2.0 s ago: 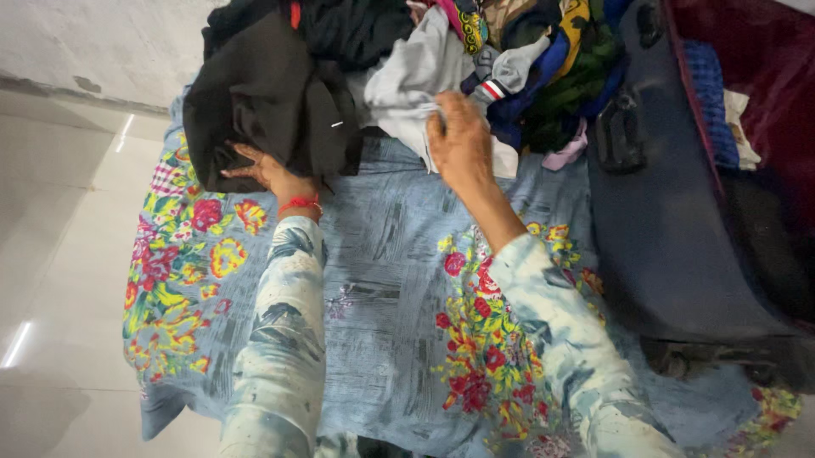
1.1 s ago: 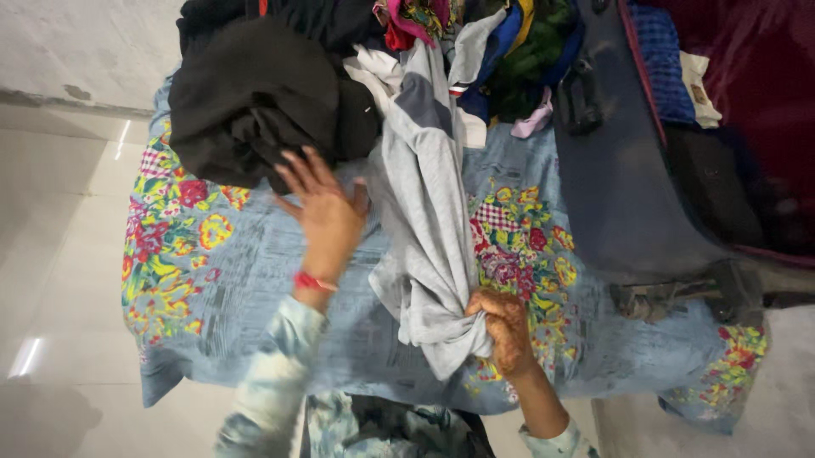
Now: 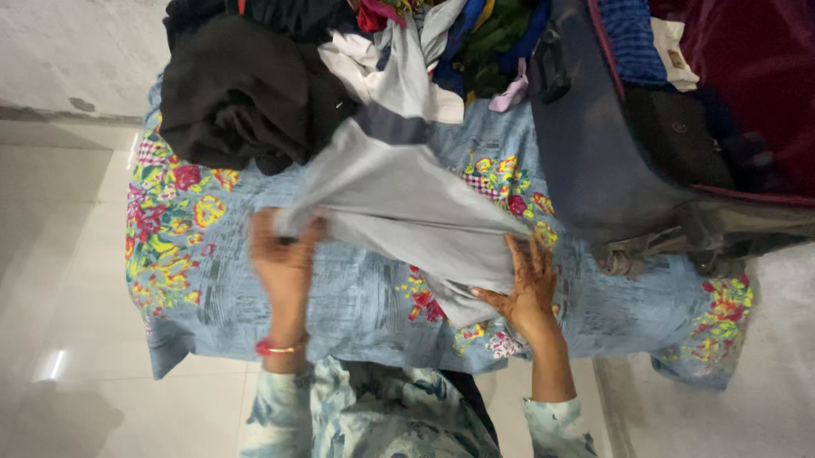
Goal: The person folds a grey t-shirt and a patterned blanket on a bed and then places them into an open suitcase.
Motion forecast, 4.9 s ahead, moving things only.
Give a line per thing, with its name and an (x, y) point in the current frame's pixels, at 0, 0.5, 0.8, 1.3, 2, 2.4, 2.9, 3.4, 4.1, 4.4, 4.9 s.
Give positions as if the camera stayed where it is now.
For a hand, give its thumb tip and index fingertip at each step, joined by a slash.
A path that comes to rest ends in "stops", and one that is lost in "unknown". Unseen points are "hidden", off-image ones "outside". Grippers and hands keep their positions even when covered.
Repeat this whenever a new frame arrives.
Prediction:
grey long-sleeved t-shirt: (407, 204) (329, 190) (333, 254) (371, 196) (377, 211) (394, 222) (406, 109) (401, 163) (418, 195) (404, 198) (393, 198)
left hand: (320, 218)/(293, 211) (130, 259)/(98, 266) (128, 241)/(51, 239) (326, 259)/(278, 203) (299, 232)/(282, 202) (344, 276)/(329, 218) (278, 132)/(265, 92) (264, 204)/(267, 168) (305, 187)/(296, 155) (341, 210)/(329, 186) (336, 199)/(328, 194)
right hand: (476, 295)/(510, 238) (575, 258)/(554, 220) (570, 260)/(552, 226) (488, 228)/(493, 214) (467, 230)/(485, 187) (505, 205)/(504, 182) (547, 143)/(552, 122) (559, 205)/(564, 176) (545, 214)/(532, 190) (385, 293)/(391, 267) (338, 258)/(345, 249)

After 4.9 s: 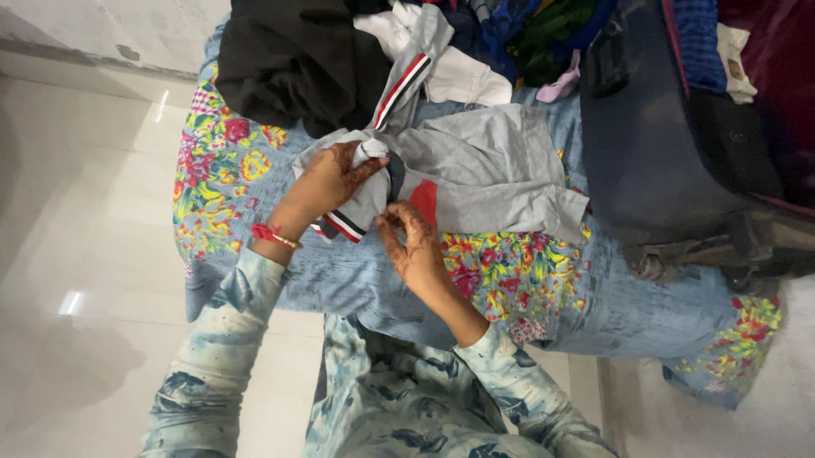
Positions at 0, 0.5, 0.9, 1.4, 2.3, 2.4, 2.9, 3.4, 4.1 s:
grey long-sleeved t-shirt: (439, 172) (439, 179) (433, 185) (432, 188) (423, 180) (423, 183) (417, 182) (428, 179) (432, 176)
left hand: (383, 165)/(373, 160) (351, 150)/(349, 159) (379, 234)/(393, 236) (277, 224)/(307, 214) (313, 207)/(275, 208) (314, 203)/(287, 205) (264, 188)/(258, 213) (339, 204)/(296, 163) (338, 236)/(363, 210)
right hand: (377, 226)/(384, 218) (437, 208)/(446, 202) (452, 163)/(453, 129) (460, 242)/(456, 228) (550, 210)/(551, 185) (547, 206)/(546, 192) (548, 217)/(561, 206) (552, 241)/(560, 222) (601, 246)/(595, 234)

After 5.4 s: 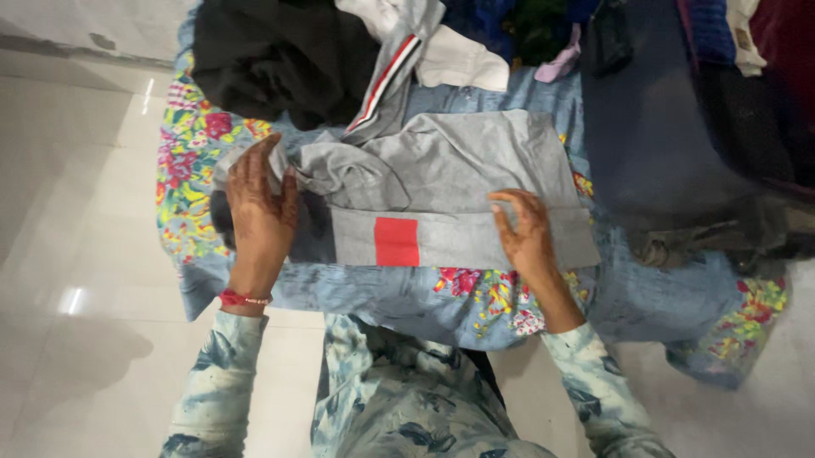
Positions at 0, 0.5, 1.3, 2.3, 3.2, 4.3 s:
grey long-sleeved t-shirt: (407, 191) (400, 186) (425, 179) stops
left hand: (293, 178)/(277, 144) (323, 216)/(329, 205) (267, 210)/(326, 176) (330, 254)/(330, 243) (273, 216)/(274, 204) (318, 189)/(316, 178)
right hand: (493, 208)/(497, 192) (394, 157)/(403, 136) (649, 97)/(670, 83) (562, 231)/(588, 212) (565, 214)/(603, 201) (577, 240)/(616, 216)

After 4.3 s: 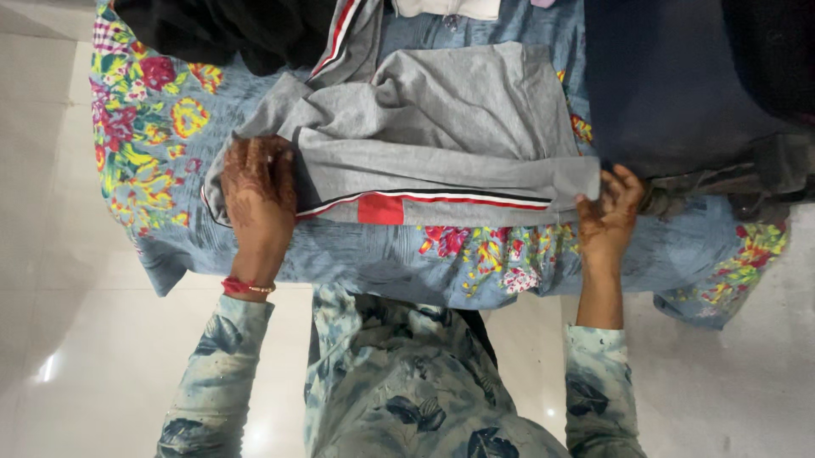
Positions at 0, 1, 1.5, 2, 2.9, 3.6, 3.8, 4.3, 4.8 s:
grey long-sleeved t-shirt: (407, 140) (399, 148) (399, 151) (404, 148) (385, 138) (405, 142) (405, 136) (406, 133) (411, 129)
left hand: (287, 160)/(284, 147) (342, 202)/(325, 169) (307, 184)/(309, 165) (328, 81)/(310, 54) (238, 21)/outside (385, 66)/(384, 40) (391, 53)/(382, 28) (370, 46)/(377, 18) (364, 43)/(375, 23)
right hand: (578, 201)/(620, 173) (538, 228)/(537, 210) (562, 215)/(542, 197) (395, 93)/(378, 77) (458, 57)/(439, 40) (526, 56)/(522, 32) (529, 66)/(522, 36) (540, 61)/(538, 44) (542, 48)/(547, 39)

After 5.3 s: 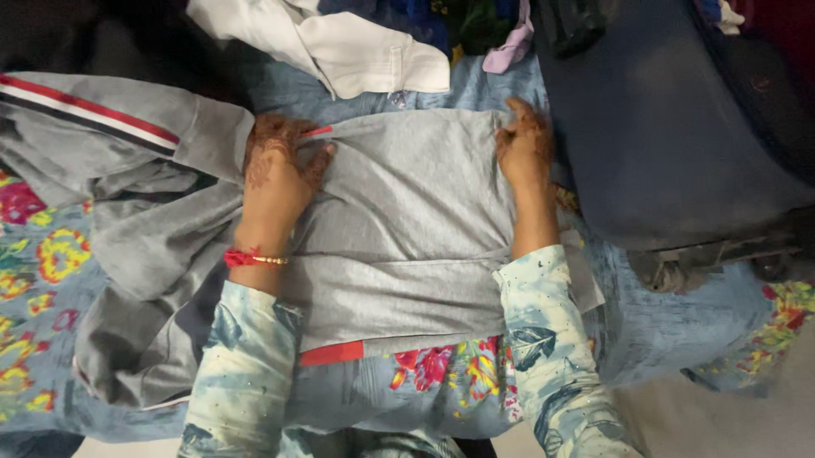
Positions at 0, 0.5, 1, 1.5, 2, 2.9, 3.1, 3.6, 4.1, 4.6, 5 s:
grey long-sleeved t-shirt: (369, 242) (375, 237) (369, 231) (362, 230) (367, 235) (355, 269) (356, 275) (354, 278) (354, 273) (345, 258) (342, 292)
left hand: (330, 150)/(312, 123) (362, 235)/(343, 150) (321, 259)/(329, 145) (324, 167)/(312, 124) (297, 160)/(295, 139) (311, 283)/(321, 272) (323, 280)/(319, 259) (346, 289)/(325, 270) (347, 285)/(321, 262) (343, 272)/(315, 241) (339, 277)/(322, 277)
right hand: (504, 124)/(509, 96) (486, 142)/(512, 110) (499, 118)/(532, 87) (515, 114)/(517, 88) (516, 119)/(523, 112) (583, 217)/(580, 209) (600, 219)/(583, 218) (564, 243)/(571, 235) (535, 241)/(546, 203) (512, 237)/(521, 197) (297, 182)/(304, 168)

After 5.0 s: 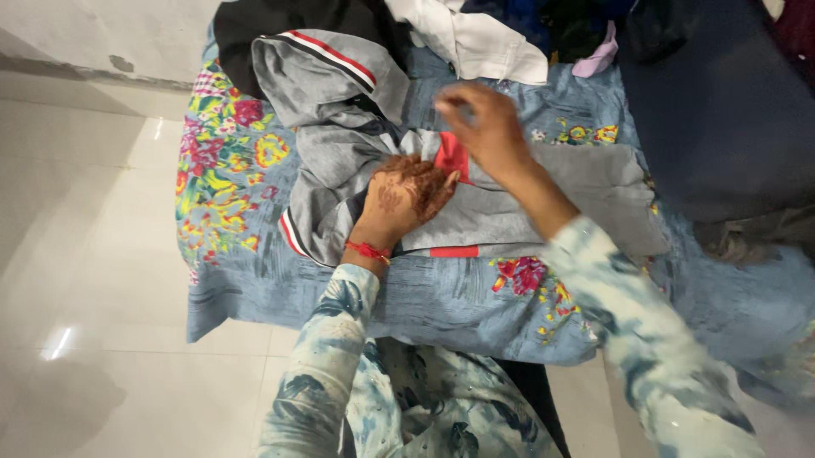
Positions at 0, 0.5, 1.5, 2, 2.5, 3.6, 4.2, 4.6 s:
grey long-sleeved t-shirt: (452, 197) (442, 194) (470, 179) (462, 180) (470, 184) (479, 191) (476, 187) (465, 186)
left hand: (453, 183)/(438, 184) (451, 194)/(430, 196) (307, 68)/(316, 61) (332, 80)/(317, 58) (464, 205)/(470, 156) (418, 165)/(424, 137) (398, 116)/(396, 93) (459, 167)/(448, 124)
right hand: (437, 107)/(442, 99) (453, 37)/(457, 18) (722, 72)/(731, 57) (722, 111)/(729, 104) (741, 92)/(747, 88) (646, 141)/(643, 121) (590, 197)/(586, 185) (606, 155)/(604, 140)

